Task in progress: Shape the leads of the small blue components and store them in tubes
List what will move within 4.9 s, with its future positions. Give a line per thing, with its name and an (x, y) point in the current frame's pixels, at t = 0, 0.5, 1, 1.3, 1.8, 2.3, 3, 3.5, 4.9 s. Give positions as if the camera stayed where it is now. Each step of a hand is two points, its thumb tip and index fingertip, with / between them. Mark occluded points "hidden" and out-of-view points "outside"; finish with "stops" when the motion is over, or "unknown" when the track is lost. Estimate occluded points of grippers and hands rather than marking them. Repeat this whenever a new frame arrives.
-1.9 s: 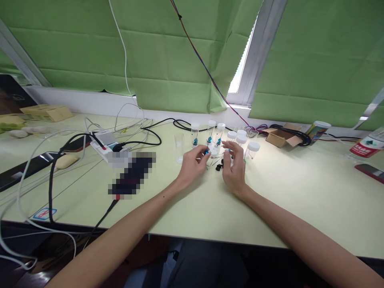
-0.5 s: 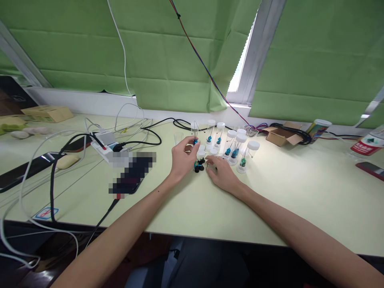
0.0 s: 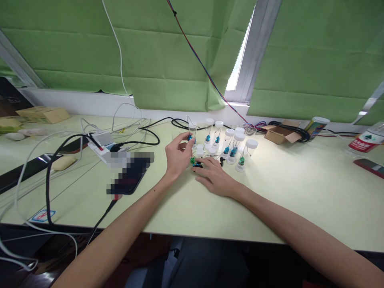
small blue component with wire leads: (190, 137) (188, 136) (188, 136) (188, 136) (189, 137) (190, 138) (192, 139) (192, 138) (197, 143)
left hand: (195, 139)/(193, 137) (193, 138)/(191, 135) (193, 137)/(191, 135) (193, 137)/(191, 136) (195, 138)/(192, 137) (196, 139)/(193, 137) (197, 140)/(195, 138) (197, 140)/(195, 138) (202, 145)/(201, 143)
right hand: (198, 178)/(191, 171) (199, 175)/(194, 167) (197, 177)/(193, 171) (197, 177)/(193, 169) (197, 178)/(192, 172) (197, 178)/(194, 174) (197, 177)/(193, 172) (199, 175)/(195, 172) (201, 173)/(200, 174)

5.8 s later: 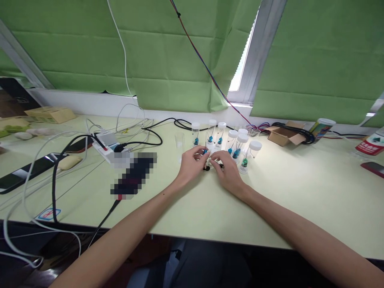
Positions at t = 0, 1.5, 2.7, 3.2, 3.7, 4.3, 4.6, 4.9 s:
small blue component with wire leads: (205, 150) (211, 161) (213, 162) (213, 163) stops
left hand: (211, 153)/(209, 152) (213, 154)/(215, 160) (216, 155)/(215, 161) (218, 155)/(216, 160) (217, 154)/(217, 161) (218, 154)/(216, 162) stops
right hand: (214, 160)/(212, 163) (219, 156)/(219, 161) (219, 155)/(219, 162) (219, 155)/(220, 162) (219, 154)/(219, 162) (218, 155)/(219, 163) (218, 156)/(219, 164) (215, 158)/(218, 165)

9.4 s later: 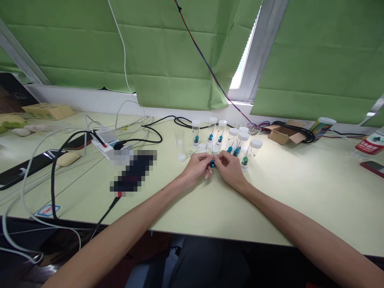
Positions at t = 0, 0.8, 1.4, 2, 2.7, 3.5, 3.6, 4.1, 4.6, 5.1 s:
small blue component with wire leads: (212, 163) (212, 162) (213, 162) (209, 156) stops
left hand: (215, 155)/(215, 162) (215, 153)/(214, 162) (214, 152)/(214, 162) (212, 146)/(211, 155) (211, 147)/(210, 156) (211, 147)/(211, 156) stops
right hand: (216, 158)/(220, 164) (214, 157)/(221, 164) (214, 155)/(220, 164) (216, 154)/(218, 158) (213, 163)/(210, 165) (213, 163)/(212, 167) (213, 163)/(212, 166) (213, 163)/(212, 166) (217, 156)/(215, 160) (219, 154)/(217, 158)

